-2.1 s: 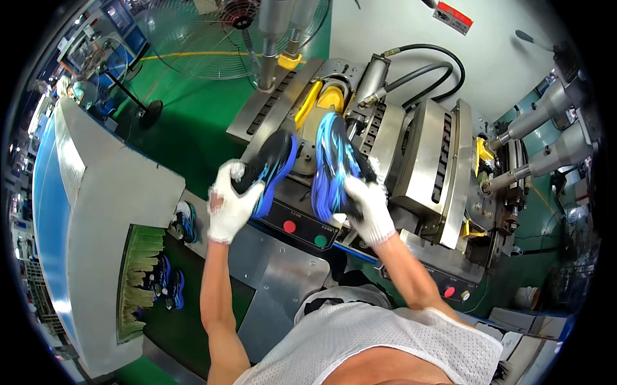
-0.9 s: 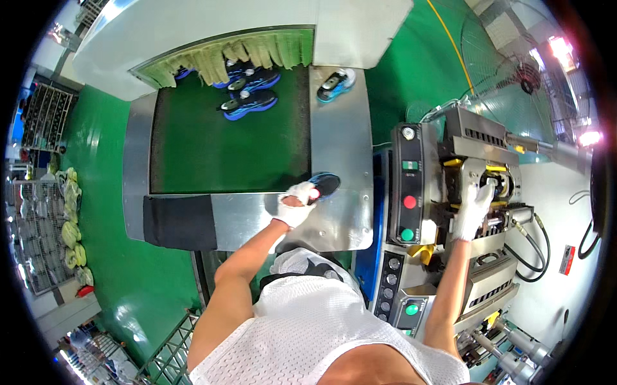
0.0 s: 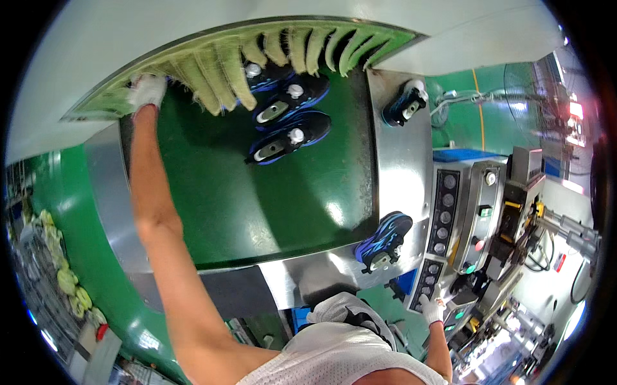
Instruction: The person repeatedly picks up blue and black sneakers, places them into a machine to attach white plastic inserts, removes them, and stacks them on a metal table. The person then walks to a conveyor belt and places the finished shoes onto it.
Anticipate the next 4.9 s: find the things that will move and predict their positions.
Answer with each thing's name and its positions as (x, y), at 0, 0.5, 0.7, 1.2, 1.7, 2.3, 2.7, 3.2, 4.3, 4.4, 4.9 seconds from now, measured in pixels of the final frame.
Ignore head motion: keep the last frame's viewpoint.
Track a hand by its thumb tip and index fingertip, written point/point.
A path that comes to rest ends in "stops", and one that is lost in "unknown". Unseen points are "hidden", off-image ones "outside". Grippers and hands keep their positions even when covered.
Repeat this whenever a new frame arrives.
black and blue sneaker: (384, 242) (384, 242) (384, 242) (384, 242) (384, 242) (384, 242) (384, 242) (384, 242) (388, 225) (388, 223) (415, 315)
black and blue sneaker: (164, 118) (184, 131) (222, 191) (464, 307) (464, 360) (452, 360) (482, 339) (485, 281) hidden hidden hidden
black and blue sneaker: hidden hidden hidden hidden (495, 322) (486, 282) (497, 313) (419, 284) (404, 247) (401, 247) (416, 339)
left hand: (155, 76)/(151, 81) (163, 130)/(159, 123) (201, 183)/(195, 176) (427, 305)/(435, 302) (485, 318)/(494, 310) (483, 280)/(487, 269) (490, 307)/(495, 293) (402, 289)/(393, 270) (374, 243)/(374, 219) (376, 243)/(374, 218) (402, 319)/(406, 299)
right hand: (423, 298)/(438, 288) (408, 305)/(417, 296) (399, 298)/(409, 286) (416, 304)/(436, 289) (446, 356)/(448, 343) (432, 359)/(431, 355) (467, 334)/(468, 330) (484, 272)/(481, 276) (379, 257)/(391, 253) (380, 256)/(387, 254) (405, 337)/(398, 332)

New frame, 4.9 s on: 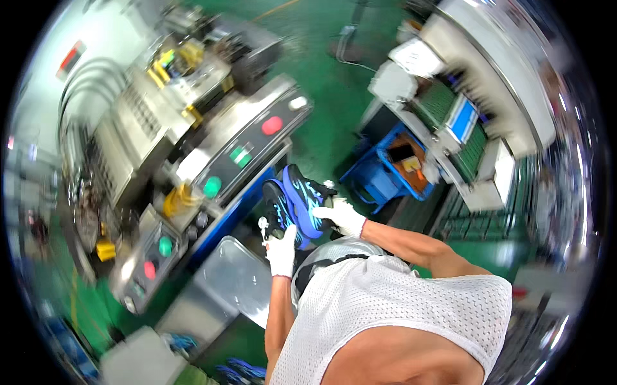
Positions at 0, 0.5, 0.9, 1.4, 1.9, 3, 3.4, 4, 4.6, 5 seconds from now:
black and blue sneaker: (281, 212) (440, 98) (450, 83) (426, 95) hidden hidden hidden hidden hidden hidden
black and blue sneaker: hidden hidden hidden hidden hidden (85, 188) (85, 188) (103, 186) (127, 283) (228, 308)
black and blue sneaker: (307, 199) (474, 143) (481, 128) (473, 130) hidden hidden hidden hidden hidden hidden
black and blue sneaker: (230, 379) (230, 379) (230, 379) (230, 379) (232, 377) (188, 260) (157, 172) (182, 185) (95, 209) (117, 177)
left hand: (294, 228)/(273, 227) (431, 116)/(419, 95) (445, 102)/(434, 85) (241, 285)/(236, 289) (224, 378)/(225, 378) (177, 295)/(151, 290) (103, 222)/(94, 219) (103, 185)/(90, 191) (140, 289)/(128, 297) (245, 302)/(233, 312)
right hand: (314, 212)/(317, 204) (463, 158)/(471, 167) (477, 131)/(489, 136) (310, 206)/(300, 193) (291, 224)/(280, 214) (186, 253)/(186, 263) (178, 176)/(167, 171) (196, 193)/(187, 181) (94, 202)/(95, 197) (106, 169)/(104, 163)

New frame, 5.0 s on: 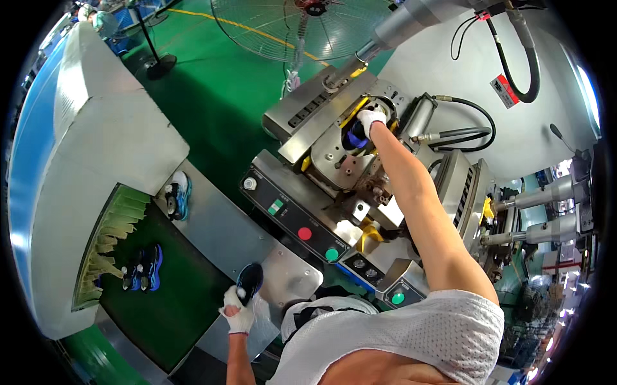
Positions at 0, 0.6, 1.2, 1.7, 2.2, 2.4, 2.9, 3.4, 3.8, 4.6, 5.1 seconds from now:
black and blue sneaker: hidden hidden hidden hidden hidden (475, 242) (475, 242) (446, 222) (463, 248) (271, 279) (277, 292)
black and blue sneaker: (361, 129) (373, 125) (359, 141) hidden hidden hidden hidden hidden hidden hidden hidden
black and blue sneaker: (151, 268) (151, 268) (151, 268) (173, 270) (269, 323) (333, 333) (435, 322) (440, 337) (462, 295) (460, 217) hidden
left hand: (253, 297)/(239, 284) (257, 300)/(242, 288) (189, 284)/(170, 274) (178, 278)/(166, 273) (254, 325)/(254, 299) (331, 340)/(340, 293) (465, 286)/(465, 265) (449, 228)/(443, 216) (455, 256)/(448, 240) (279, 292)/(259, 283) (265, 302)/(254, 291)
right hand: (372, 118)/(376, 113) (353, 114)/(355, 114) (329, 254)/(344, 226) (315, 310)/(326, 290) (310, 328)/(289, 314) (370, 322)/(344, 308) (431, 343)/(429, 325) (435, 351)/(433, 349) (457, 308)/(458, 302) (451, 226)/(459, 224) (347, 294)/(367, 270)

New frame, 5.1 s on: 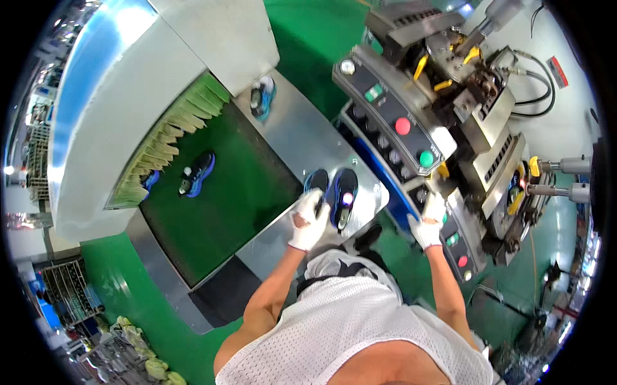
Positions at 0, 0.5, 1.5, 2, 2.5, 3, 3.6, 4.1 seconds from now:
black and blue sneaker: (314, 191) (314, 191) (443, 366) (450, 382) (454, 380) hidden hidden hidden
black and blue sneaker: (343, 197) (339, 189) outside outside outside hidden hidden hidden
black and blue sneaker: (197, 174) (197, 174) (197, 174) (197, 174) (197, 174) (197, 174) (222, 191) (334, 211)
left hand: (328, 208)/(319, 193) (321, 215)/(305, 199) (430, 357)/(445, 339) (441, 376)/(455, 365) (387, 259)/(385, 251) (252, 197)/(243, 189) (226, 196)/(215, 187) (319, 217)/(323, 191)
right hand: (407, 215)/(429, 192) (336, 203)/(344, 207) outside outside (432, 315)/(439, 308) (389, 247)/(394, 237) (358, 235)/(366, 224) (358, 216)/(332, 226)

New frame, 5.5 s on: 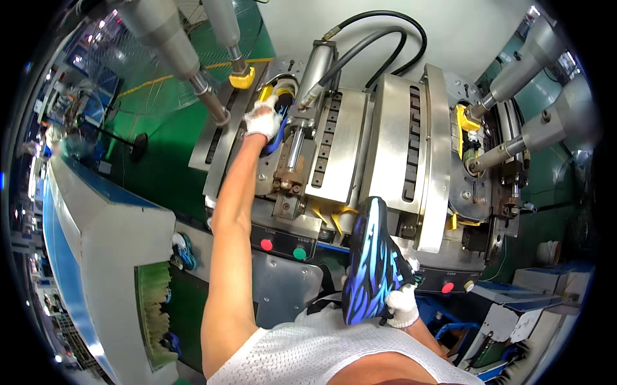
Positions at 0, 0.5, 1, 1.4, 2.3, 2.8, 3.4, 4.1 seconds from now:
black and blue sneaker: (277, 120) (228, 219) (258, 306) (261, 312) (266, 310) stops
black and blue sneaker: (374, 262) (284, 185) (303, 111) (293, 108) (262, 146) hidden hidden hidden
black and blue sneaker: (171, 342) (171, 342) (171, 342) (171, 342) (171, 342) (174, 341) (227, 334) (448, 308)
left hand: (279, 119)/(275, 99) (223, 232)/(197, 211) (267, 315)/(250, 306) (273, 316)/(257, 315) (210, 329)/(202, 330) (174, 346)/(171, 349) (248, 340)/(241, 335) (439, 224)/(435, 194)
right hand: (382, 298)/(379, 268) (297, 199)/(299, 178) (290, 104)/(298, 96) (295, 105)/(297, 102) (321, 241)/(314, 210) (342, 299)/(347, 276) (271, 345)/(257, 323) (439, 317)/(436, 314)

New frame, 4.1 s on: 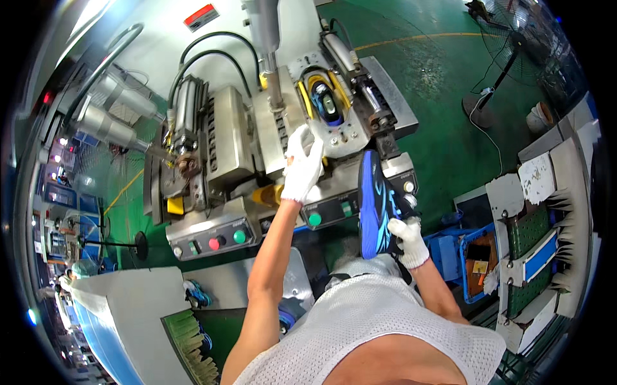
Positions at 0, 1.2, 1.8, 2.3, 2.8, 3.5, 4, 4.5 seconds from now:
black and blue sneaker: (326, 100) (286, 258) (282, 339) (286, 324) stops
black and blue sneaker: (378, 204) (329, 97) hidden hidden hidden hidden hidden hidden
black and blue sneaker: (204, 342) (204, 342) (204, 342) (204, 342) (205, 342) (246, 324) (249, 274) (268, 229)
left hand: (319, 144)/(303, 127) (285, 280)/(268, 269) (286, 339)/(278, 346) (258, 334)/(250, 334) (212, 336)/(207, 337) (258, 332)/(244, 322) (217, 267)/(195, 256) (246, 306)/(238, 307)
right hand: (390, 221)/(389, 222) (322, 101)/(335, 96) (302, 124)/(308, 96) (339, 218)/(317, 193) (351, 259)/(349, 232) (263, 326)/(246, 311) (270, 271)/(273, 266) (293, 233)/(286, 232)

